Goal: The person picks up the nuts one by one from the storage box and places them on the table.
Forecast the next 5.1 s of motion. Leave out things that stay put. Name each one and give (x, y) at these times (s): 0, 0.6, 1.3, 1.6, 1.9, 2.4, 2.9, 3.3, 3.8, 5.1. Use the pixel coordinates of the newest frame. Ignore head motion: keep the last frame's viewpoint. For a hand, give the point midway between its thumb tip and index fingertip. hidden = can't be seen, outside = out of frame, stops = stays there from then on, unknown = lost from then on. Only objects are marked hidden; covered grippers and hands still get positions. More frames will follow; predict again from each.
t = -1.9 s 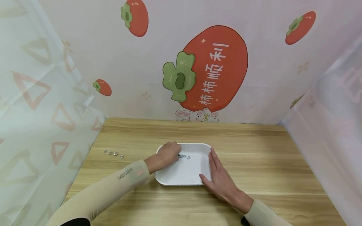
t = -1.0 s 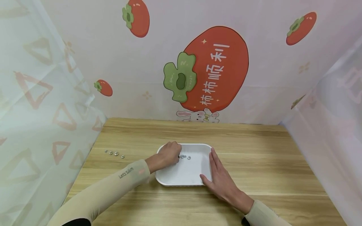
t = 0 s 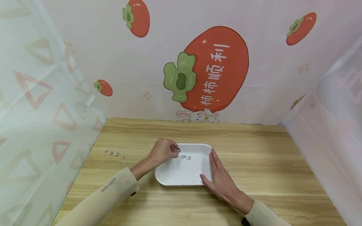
dark metal nut: (179, 150) (174, 149) (168, 146) (163, 146) (158, 145) (154, 144) (146, 144) (141, 143) (134, 142) (118, 138)
left hand: (175, 153) (170, 152) (165, 150) (160, 149) (155, 148) (150, 147) (142, 146) (137, 146) (130, 145) (114, 140)

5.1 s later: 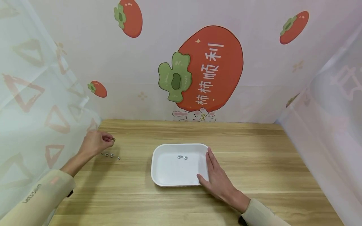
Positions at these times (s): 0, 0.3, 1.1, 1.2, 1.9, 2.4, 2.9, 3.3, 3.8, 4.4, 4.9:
dark metal nut: (114, 139) (111, 141) (106, 145) stops
left hand: (109, 141) (107, 142) (101, 146) (101, 146) (100, 149) (98, 150) (99, 144) (115, 137) (132, 136) (149, 140) (160, 146)

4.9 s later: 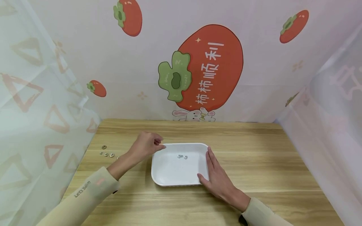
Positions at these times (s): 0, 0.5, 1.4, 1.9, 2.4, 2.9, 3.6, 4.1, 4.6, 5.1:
left hand: (160, 146) (169, 152) (174, 160) (174, 159) (175, 158) (176, 158) (176, 159) (176, 156) (175, 156) (172, 156)

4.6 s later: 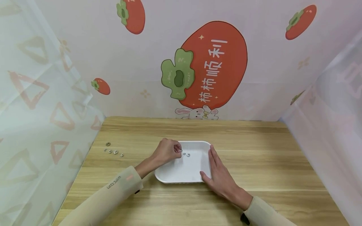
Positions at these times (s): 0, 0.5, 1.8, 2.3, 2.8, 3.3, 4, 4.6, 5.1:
silver hex nut: (180, 150) (177, 151) (158, 150) (145, 151) (134, 148) (124, 144) (116, 140) (111, 140) (110, 141)
left hand: (177, 154) (175, 154) (155, 152) (142, 153) (130, 152) (120, 146) (111, 142) (106, 142) (106, 143)

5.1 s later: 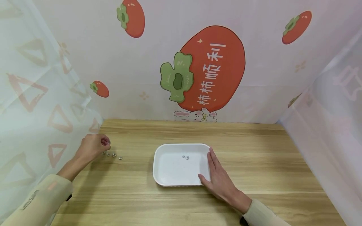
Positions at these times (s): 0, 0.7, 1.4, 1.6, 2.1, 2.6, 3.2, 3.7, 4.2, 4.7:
left hand: (105, 145) (104, 149) (103, 150) (103, 150) (104, 151) (106, 152) (106, 146) (125, 140) (142, 140) (156, 141)

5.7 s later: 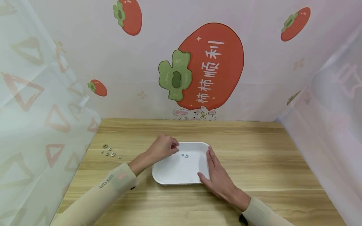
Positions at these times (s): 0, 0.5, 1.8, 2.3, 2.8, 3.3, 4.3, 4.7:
small silver nut: (183, 155) (183, 155) (183, 155) (183, 154) (182, 155) (182, 155) (180, 149) (177, 148)
left hand: (175, 149) (178, 154) (179, 154) (179, 154) (179, 154) (178, 158) (177, 151) (174, 150)

